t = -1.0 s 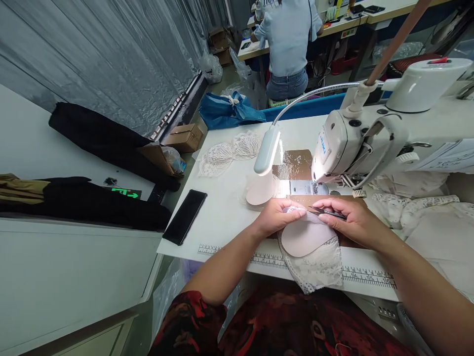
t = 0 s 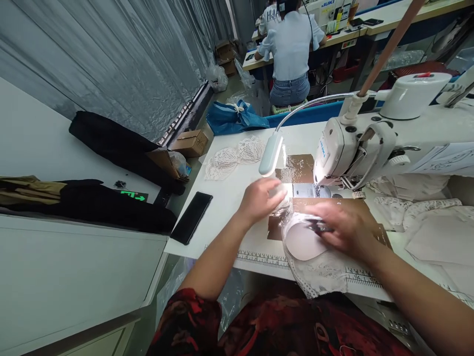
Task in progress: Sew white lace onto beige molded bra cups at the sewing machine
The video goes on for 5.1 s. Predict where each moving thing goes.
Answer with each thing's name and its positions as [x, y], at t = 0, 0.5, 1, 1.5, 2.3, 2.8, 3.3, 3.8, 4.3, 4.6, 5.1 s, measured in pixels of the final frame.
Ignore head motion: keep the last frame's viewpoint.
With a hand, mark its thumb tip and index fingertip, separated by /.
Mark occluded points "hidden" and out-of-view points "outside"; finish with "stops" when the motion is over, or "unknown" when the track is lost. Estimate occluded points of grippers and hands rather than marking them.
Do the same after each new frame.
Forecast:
beige bra cup with white lace: [311, 250] [346, 258] [343, 258] [345, 256] [344, 258] [348, 266] stops
beige bra cup with white lace: [276, 198] [282, 218] [286, 227] [288, 237] [294, 239] [285, 233] [287, 233] [287, 228] [289, 233] [289, 235] [299, 226]
black thread snips: [319, 226] [329, 209] [314, 206] [311, 207] [313, 211] [314, 207] [316, 207] [309, 206] [311, 207] [311, 209] [328, 210]
left hand: [286, 194]/[284, 191] [289, 196]/[285, 198] [302, 216]/[303, 202] [305, 215]/[309, 216] [299, 222]/[301, 220] [289, 215]/[292, 205] [300, 216]/[299, 212] [300, 208]/[302, 208] [303, 213]/[304, 211] [305, 214]/[302, 217] [296, 202]/[292, 204]
right hand: [314, 226]/[305, 214] [317, 215]/[312, 210] [303, 208]/[309, 217] [315, 208]/[306, 204] [304, 211]/[303, 210] [302, 211]/[302, 211] [303, 210]/[301, 210] [310, 207]/[305, 203] [305, 209]/[303, 210] [304, 209]/[302, 211] [315, 209]/[323, 211]

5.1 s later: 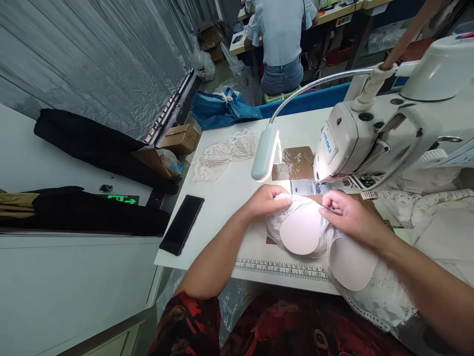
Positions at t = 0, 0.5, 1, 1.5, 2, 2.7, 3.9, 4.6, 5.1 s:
beige bra cup with white lace: [300, 228] [312, 217] [308, 218] [312, 226] [311, 227] [308, 221] [305, 209] [298, 197] [294, 189]
left hand: [296, 203]/[291, 204] [312, 213]/[311, 202] [312, 220]/[311, 199] [320, 235]/[320, 209] [320, 232]/[318, 197] [317, 224]/[316, 199] [307, 215]/[319, 201] [311, 208]/[318, 203] [304, 202]/[315, 192]
right hand: [318, 209]/[327, 212] [332, 210]/[320, 201] [333, 213]/[322, 207] [337, 213]/[331, 216] [335, 208]/[318, 197] [337, 210]/[318, 197] stops

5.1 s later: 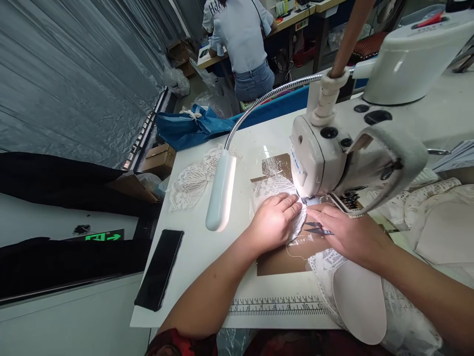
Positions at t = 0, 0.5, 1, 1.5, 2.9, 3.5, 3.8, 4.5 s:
beige bra cup with white lace: [361, 304] [356, 299] [227, 229] [213, 168] stops
beige bra cup with white lace: [281, 203] [288, 212] [188, 193] [183, 184] stops
black thread snips: [318, 229] [371, 260] [246, 214] [279, 230] outside [458, 264] [456, 258] [448, 266]
left hand: [293, 220]/[302, 206] [284, 221]/[290, 209] [183, 210]/[189, 205] [213, 219]/[210, 198] [473, 245]/outside outside unknown
right hand: [329, 224]/[308, 211] [363, 269]/[352, 264] [233, 224]/[220, 213] [276, 233]/[260, 227] outside outside/[473, 253] outside [400, 347]/[397, 294]

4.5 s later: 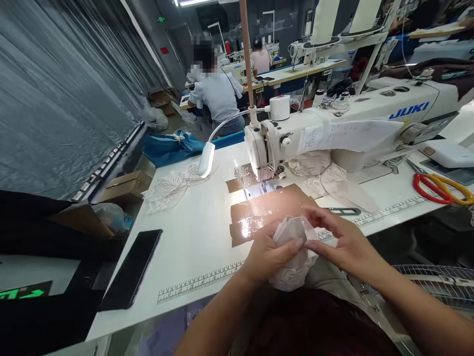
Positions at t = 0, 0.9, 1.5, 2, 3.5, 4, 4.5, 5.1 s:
lace-covered beige bra cup: [293, 252] [236, 239] [219, 228] [200, 228] stops
lace-covered beige bra cup: [293, 252] [204, 278] [253, 259] [286, 245] hidden hidden outside [357, 349]
left hand: [304, 240]/[301, 233] [194, 255]/[199, 261] [245, 241]/[243, 226] [281, 284]/[268, 230] unknown
right hand: [308, 238]/[304, 211] [238, 222]/[234, 215] unknown

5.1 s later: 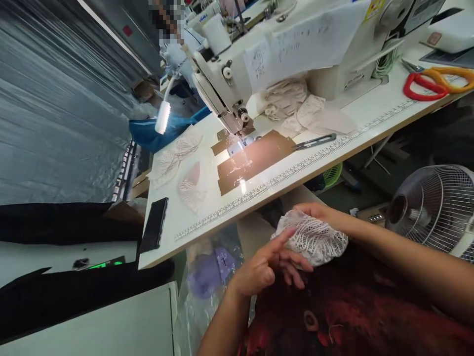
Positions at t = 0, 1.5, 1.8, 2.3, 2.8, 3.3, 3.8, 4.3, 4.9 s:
lace-covered beige bra cup: [313, 238] [297, 231] [293, 211] [272, 197] [247, 198] [238, 187] [238, 184] [233, 179] [235, 173]
left hand: [276, 270]/[297, 232] [279, 211]/[286, 231] [258, 221]/[287, 206] [259, 224]/[268, 201] [229, 226]/[219, 193] [232, 185]/[237, 185] [230, 170]/[235, 176] [227, 165]/[232, 172] [227, 159]/[236, 167]
right hand: [296, 230]/[297, 228] [302, 223]/[305, 231] [303, 201]/[298, 208] [275, 183]/[276, 189] [247, 192]/[252, 191] [235, 177]/[245, 184] [237, 170]/[241, 170] [232, 164]/[242, 171] [231, 161]/[243, 167]

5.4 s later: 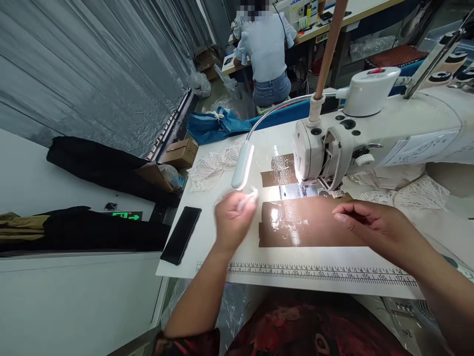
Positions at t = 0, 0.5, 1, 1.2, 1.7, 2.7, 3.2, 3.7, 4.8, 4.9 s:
lace-covered beige bra cup: [231, 215] [231, 215] [231, 215] [231, 215] [231, 215] [235, 219] [302, 281] hidden [306, 274] [306, 269]
lace-covered beige bra cup: [248, 201] [288, 212] [286, 207] [285, 202] [282, 196] [267, 207] [264, 207] [225, 214] stops
left hand: [259, 198]/[257, 209] [310, 220]/[307, 223] [302, 204]/[307, 201] [301, 202]/[307, 198] [298, 197]/[304, 192] [206, 212]/[213, 216] [275, 225]/[281, 218] [287, 262]/[285, 223] [277, 278]/[278, 267] [273, 266]/[276, 260]
right hand: [336, 216]/[333, 218] [317, 216]/[311, 220] [320, 208]/[306, 201] [323, 207]/[306, 199] [322, 209]/[304, 200] [310, 221]/[303, 205] [312, 272]/[293, 249] unknown

